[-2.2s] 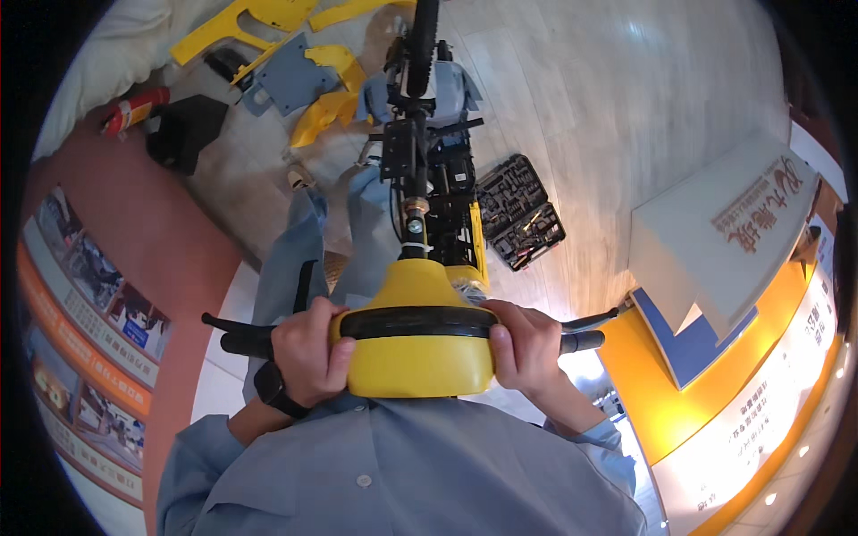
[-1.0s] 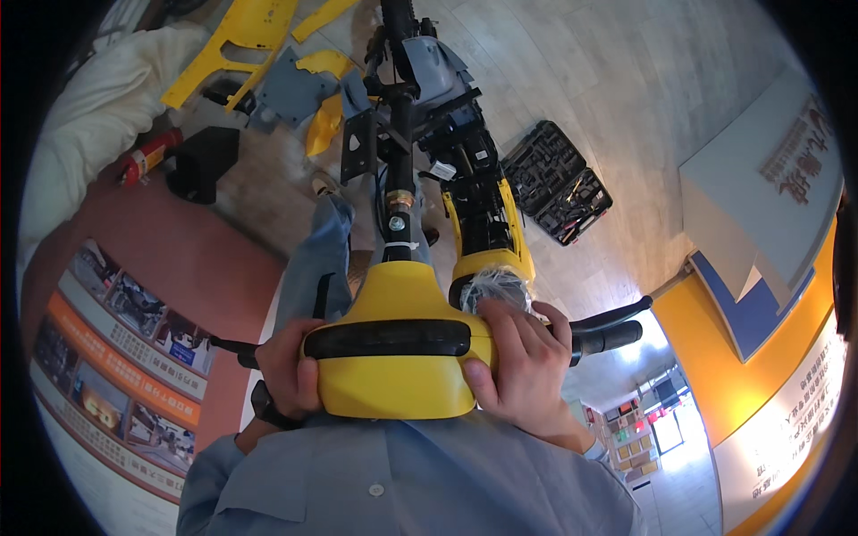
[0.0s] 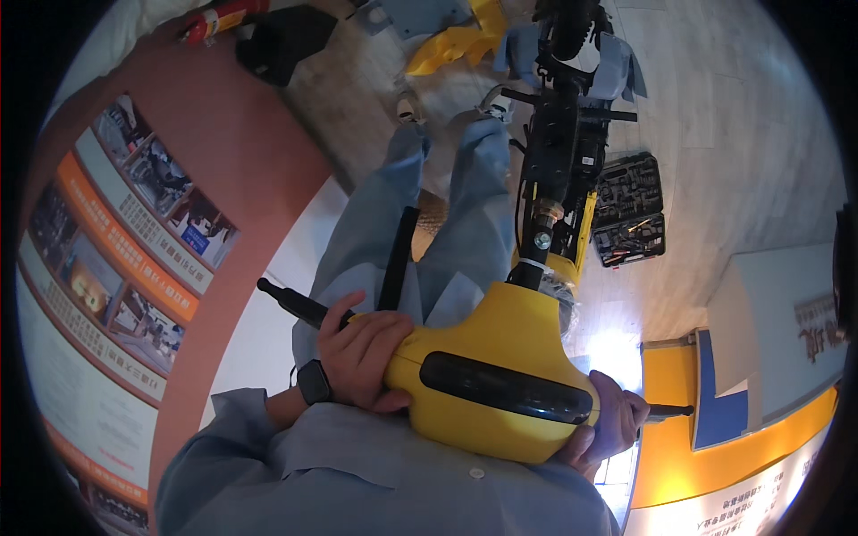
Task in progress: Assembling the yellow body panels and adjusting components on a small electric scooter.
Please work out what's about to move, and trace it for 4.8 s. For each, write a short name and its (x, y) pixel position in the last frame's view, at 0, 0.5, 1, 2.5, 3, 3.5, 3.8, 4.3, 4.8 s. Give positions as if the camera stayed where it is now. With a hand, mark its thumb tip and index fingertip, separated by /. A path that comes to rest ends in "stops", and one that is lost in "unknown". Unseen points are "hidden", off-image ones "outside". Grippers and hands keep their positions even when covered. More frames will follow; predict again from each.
yellow scooter handlebar cover: (499, 382) (494, 373) (489, 366) (500, 369) (498, 376) (504, 376) (496, 369) (499, 388) (513, 396)
left hand: (416, 400)/(404, 323) (392, 361)/(390, 308) (392, 341)/(391, 302) (476, 391)/(440, 339) (434, 365)/(429, 316) (422, 372)/(427, 308) (442, 340)/(455, 306) (551, 386)/(579, 332) (558, 367)/(568, 312)
right hand: (593, 424)/(598, 377) (567, 403)/(607, 366) (569, 385)/(590, 367) (590, 406)/(598, 366) (567, 408)/(599, 366) (574, 392)/(588, 370) (574, 380)/(583, 363) (581, 363)/(576, 365) (590, 403)/(623, 402)

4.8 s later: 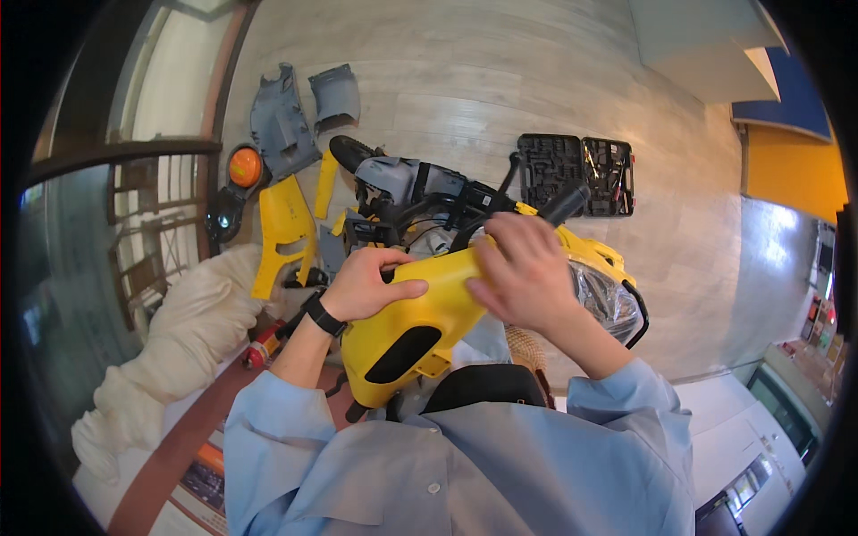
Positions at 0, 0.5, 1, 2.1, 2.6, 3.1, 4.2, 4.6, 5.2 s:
yellow scooter handlebar cover: (406, 326) (413, 314) (420, 311) (409, 321) (415, 310) (414, 310) (413, 298) (407, 290) (428, 279)
left hand: (424, 288)/(415, 267) (410, 281)/(407, 264) (410, 293)/(406, 260) (437, 283)/(433, 262) (448, 279)/(432, 243) (451, 271)/(443, 247) (429, 267)/(428, 250) (347, 257)/(355, 254) (365, 321)/(385, 317)
right hand: (479, 274)/(486, 239) (486, 258)/(494, 250) (466, 269)/(473, 247) (474, 255)/(494, 233) (479, 242)/(492, 229) (478, 241)/(486, 229) (473, 286)/(460, 262) (474, 275)/(460, 256) (518, 262)/(499, 244)

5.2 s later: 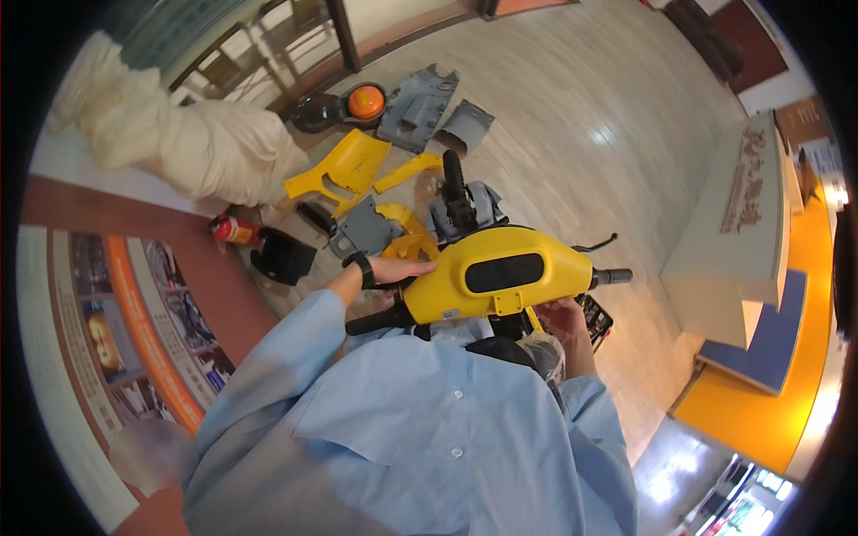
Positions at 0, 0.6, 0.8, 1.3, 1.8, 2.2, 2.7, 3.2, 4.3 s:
yellow scooter handlebar cover: (499, 275) (511, 272) (504, 272) (486, 266) (467, 257) (470, 263) (469, 278) (473, 286) (465, 299)
left hand: (433, 264)/(432, 279) (455, 275)/(458, 281) (446, 283)/(452, 280) (418, 262)/(424, 261) (393, 227)/(400, 244) (398, 230)/(403, 243) (389, 252)/(395, 263) (388, 260)/(387, 275) (421, 318)/(427, 280)
right hand: (558, 306)/(552, 289) (575, 288)/(553, 277) (561, 284)/(549, 279) (544, 272)/(538, 266) (548, 267)/(541, 271) (569, 278)/(544, 274) (559, 289)/(538, 280) (558, 301)/(540, 291) (576, 305)/(593, 303)

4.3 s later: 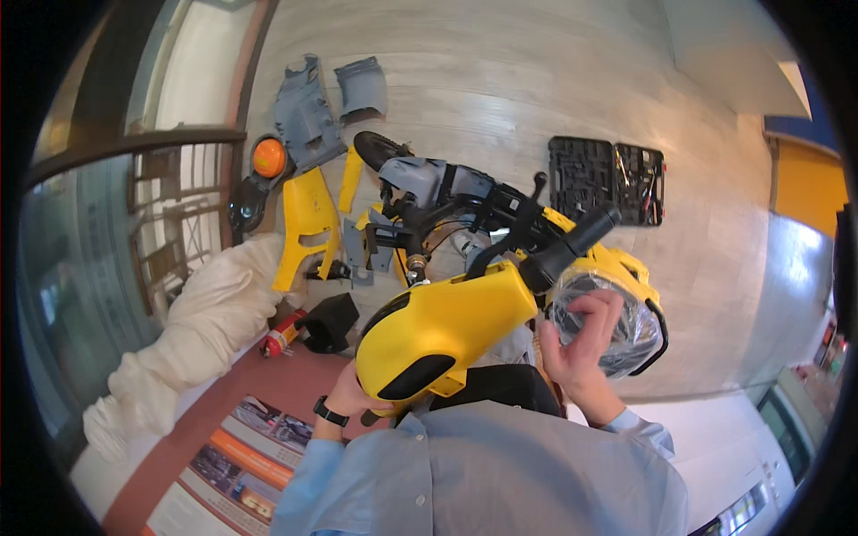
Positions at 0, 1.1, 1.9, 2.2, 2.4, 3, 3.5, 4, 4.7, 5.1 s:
yellow scooter handlebar cover: (436, 338) (454, 339) (446, 338) (456, 317) (443, 317) (451, 299) (456, 287) (459, 276) (449, 295) (462, 286)
left hand: (395, 403)/(387, 351) (445, 295)/(422, 295) (435, 257)/(432, 274) (422, 235)/(428, 248) (366, 274)/(382, 280) (384, 308)/(398, 312) (380, 301)/(398, 311) (378, 384)/(363, 381) (422, 347)/(416, 307) (424, 353)/(416, 306)
right hand: (541, 316)/(574, 285) (542, 327)/(540, 274) (473, 266)/(478, 239) (434, 258)/(458, 250) (443, 244)/(464, 236) (456, 222)/(467, 207) (470, 208)/(463, 195) (456, 213)/(466, 199) (467, 213)/(483, 195) (554, 259)/(502, 240)

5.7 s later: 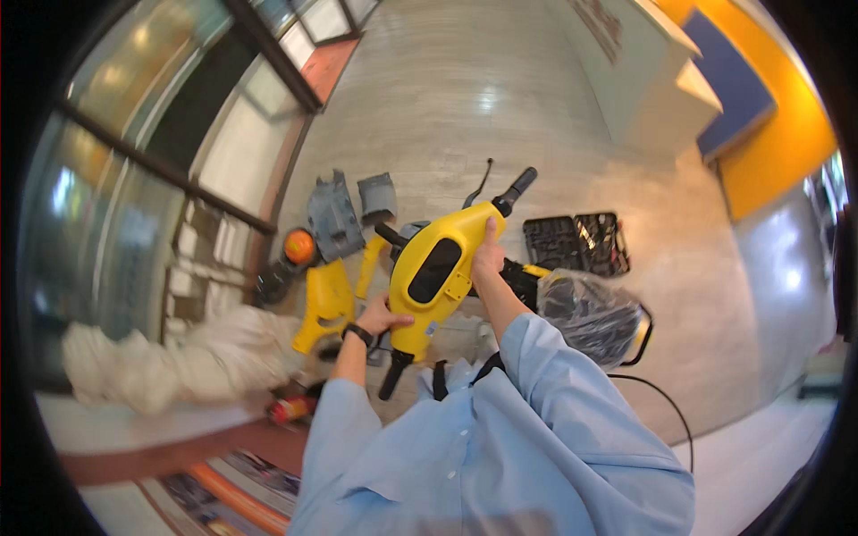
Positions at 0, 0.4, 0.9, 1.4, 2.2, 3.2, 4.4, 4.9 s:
yellow scooter handlebar cover: (436, 272) (432, 269) (421, 267) (418, 261) (426, 259) (437, 266) (427, 262) (409, 257)
left hand: (411, 322)/(409, 301) (390, 254)/(378, 226) (443, 236)/(441, 221) (443, 228)/(433, 211) (458, 226)/(443, 210) (458, 232)/(455, 225) (442, 217)/(436, 208) (386, 206)/(392, 220)
right hand: (494, 218)/(477, 245) (477, 221)/(465, 249) (440, 282)/(432, 285) (387, 336)/(388, 322) (391, 339)/(392, 326) (521, 301)/(531, 299) (446, 290)/(439, 291) (447, 288)/(422, 298)

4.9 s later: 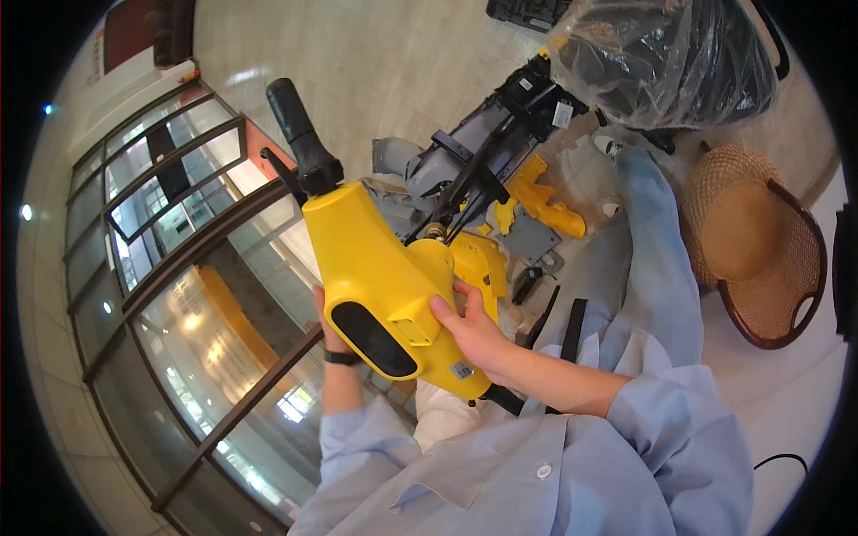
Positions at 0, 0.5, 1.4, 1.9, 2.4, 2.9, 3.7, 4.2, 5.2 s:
yellow scooter handlebar cover: (386, 292) (404, 293) (429, 281) (423, 268) (423, 238) (443, 252) (434, 318) (440, 321) (523, 202)
left hand: (319, 292)/(348, 271) (386, 337)/(410, 309) (395, 325)/(421, 292) (468, 331)/(440, 314) (485, 319)/(456, 302) (500, 333)/(461, 312) (484, 387)/(488, 347) (493, 398)/(497, 351) (593, 383)/(593, 378)
right hand: (431, 297)/(454, 289) (448, 291)/(460, 286) (348, 192)/(393, 166) (335, 160)/(364, 155) (335, 128)/(358, 133) (370, 137)/(390, 148) (354, 266)/(383, 217) (354, 269)/(379, 209) (323, 98)/(374, 101)

